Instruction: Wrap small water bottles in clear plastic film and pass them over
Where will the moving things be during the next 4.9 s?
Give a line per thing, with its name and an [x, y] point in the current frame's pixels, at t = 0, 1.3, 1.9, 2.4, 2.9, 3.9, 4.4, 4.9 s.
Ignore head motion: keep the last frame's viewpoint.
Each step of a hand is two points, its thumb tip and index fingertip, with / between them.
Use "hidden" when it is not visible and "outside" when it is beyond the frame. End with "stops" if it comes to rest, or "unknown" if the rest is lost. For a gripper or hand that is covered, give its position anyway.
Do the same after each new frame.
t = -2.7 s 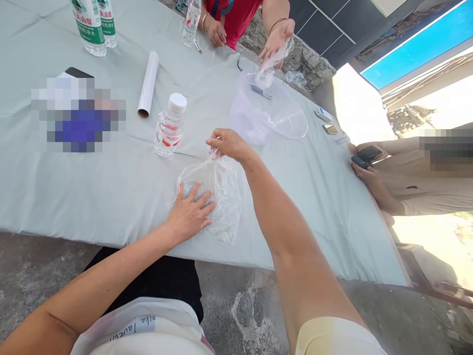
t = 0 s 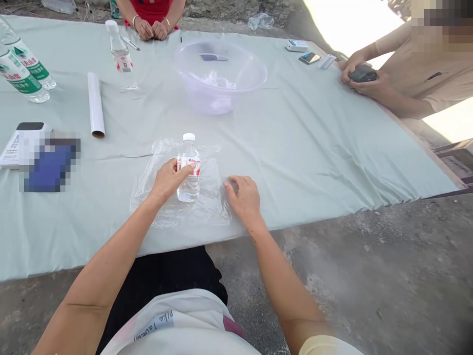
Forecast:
small water bottle with red and white label: hidden [174, 195] [165, 187] [154, 187] [148, 182] [141, 186] [127, 191] [87, 206]
sheet of clear plastic film: [181, 184] [169, 198] [167, 189] [157, 194] [149, 188] [142, 190] [135, 193] [100, 206]
right hand: [225, 183]/[226, 179] [179, 204]/[180, 191] [170, 232]/[158, 225] [156, 201]/[163, 178] [162, 202]/[164, 180] [161, 203]/[158, 181] [152, 204]/[155, 180] [141, 185]/[139, 173]

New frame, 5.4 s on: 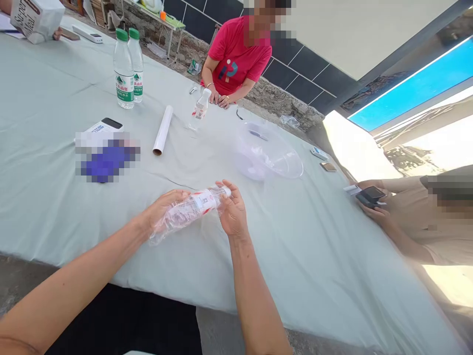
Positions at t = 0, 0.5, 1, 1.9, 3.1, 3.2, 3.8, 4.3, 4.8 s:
small water bottle with red and white label: [194, 206] [180, 190] [235, 128] [222, 98] stops
sheet of clear plastic film: [188, 210] [177, 169] [227, 126] [226, 101] stops
sheet of clear plastic film: hidden hidden hidden hidden [192, 200] [191, 204] [195, 197] [202, 194] [189, 202]
right hand: [225, 192]/[223, 183] [187, 176]/[171, 180] [236, 115]/[233, 108] [255, 155]/[258, 155] [217, 184]/[211, 190] [204, 189]/[202, 195] [203, 191]/[211, 186] [217, 198]/[222, 200] [220, 204]/[222, 206]

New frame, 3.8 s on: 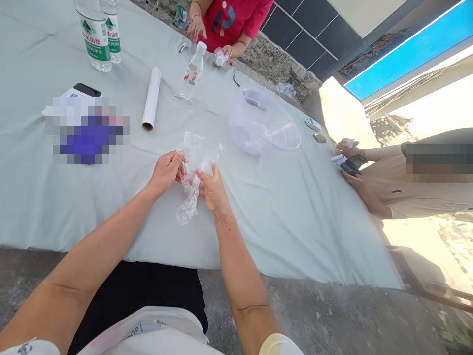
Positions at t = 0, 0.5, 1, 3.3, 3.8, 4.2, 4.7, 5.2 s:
small water bottle with red and white label: [193, 71] [193, 71] [193, 71] [199, 84] [210, 191] [206, 193] [211, 192] [197, 189]
sheet of clear plastic film: [194, 175] [201, 171] [189, 180] [181, 190] [177, 188] [172, 199] [204, 205] [161, 187]
left hand: [184, 151]/[186, 163] [185, 146]/[181, 146] [164, 178]/[163, 174] [176, 219]/[172, 177] [172, 218]/[170, 178] [164, 196]/[163, 165] [213, 197]/[215, 195] [130, 157]/[120, 155]
right hand: [202, 168]/[210, 162] [217, 174]/[221, 176] [219, 180]/[221, 182] [191, 90]/[196, 89] [204, 188]/[208, 191] [220, 186]/[218, 202] [219, 203]/[219, 209] [184, 205]/[199, 194]

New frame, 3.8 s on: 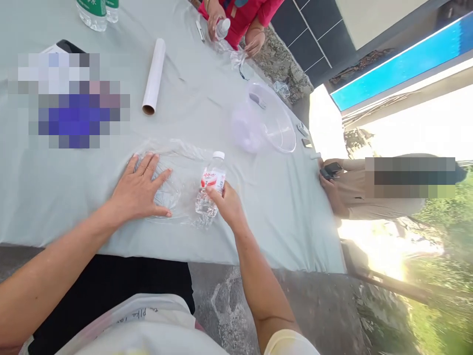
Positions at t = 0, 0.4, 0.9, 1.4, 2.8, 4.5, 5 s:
small water bottle with red and white label: [211, 187] [210, 192] [223, 195] [206, 190] [106, 172] [220, 74] [252, 41]
sheet of clear plastic film: [176, 182] [173, 195] [207, 203] [163, 182] [113, 174] [219, 76] [252, 41]
left hand: [169, 212]/[168, 171] [166, 193]/[164, 156] [220, 198]/[220, 195] [129, 145]/[116, 141] [143, 204]/[131, 180] [193, 159]/[196, 153] [193, 159]/[197, 152]
right hand: [206, 185]/[208, 187] [221, 183]/[217, 199] [217, 200]/[217, 205] [184, 202]/[200, 191] [113, 124]/[114, 143] [223, 51]/[225, 47] [280, 74]/[274, 78]

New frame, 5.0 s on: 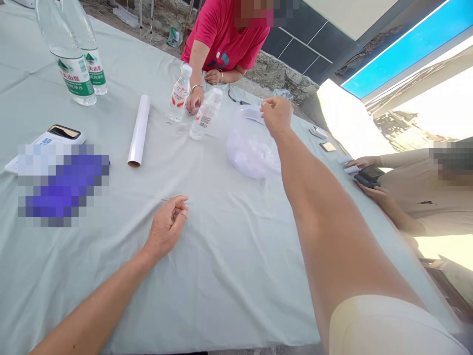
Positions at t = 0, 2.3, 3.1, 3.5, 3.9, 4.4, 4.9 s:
small water bottle with red and white label: [180, 94] [174, 191] stops
sheet of clear plastic film: hidden [272, 142] [201, 268] [200, 285] [202, 297] [202, 298] [160, 273]
left hand: [183, 211]/[188, 202] [181, 208]/[163, 179] [200, 247]/[201, 240] [202, 279]/[203, 260] [160, 256]/[161, 252] [189, 294]/[176, 287] [137, 262]/[131, 262]
right hand: [266, 102]/[261, 107] [296, 125]/[297, 134] [230, 344]/[222, 341] [199, 307]/[195, 286] [245, 296]/[240, 288] [200, 292]/[202, 282] [165, 276]/[165, 274]

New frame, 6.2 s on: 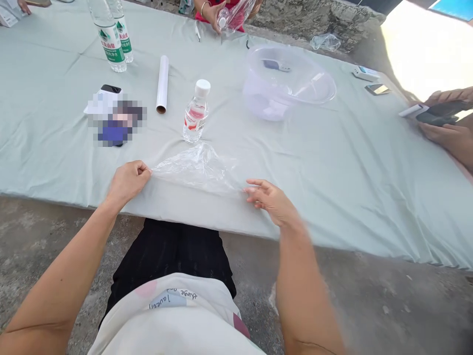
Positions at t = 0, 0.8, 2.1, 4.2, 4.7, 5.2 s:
small water bottle with red and white label: [196, 113] [196, 113] [196, 113] [182, 171] stops
sheet of clear plastic film: [198, 170] [187, 173] [184, 176] [191, 173] [203, 169] [202, 172]
left hand: [150, 173]/[149, 178] [149, 176]/[152, 180] [162, 202]/[165, 176] [176, 138]/[178, 136] [159, 135]/[159, 136] [177, 180]/[175, 178]
right hand: [251, 187]/[252, 184] [184, 147]/[183, 149] [192, 137]/[210, 122] [181, 161]/[185, 167] [183, 158]/[186, 163] unknown

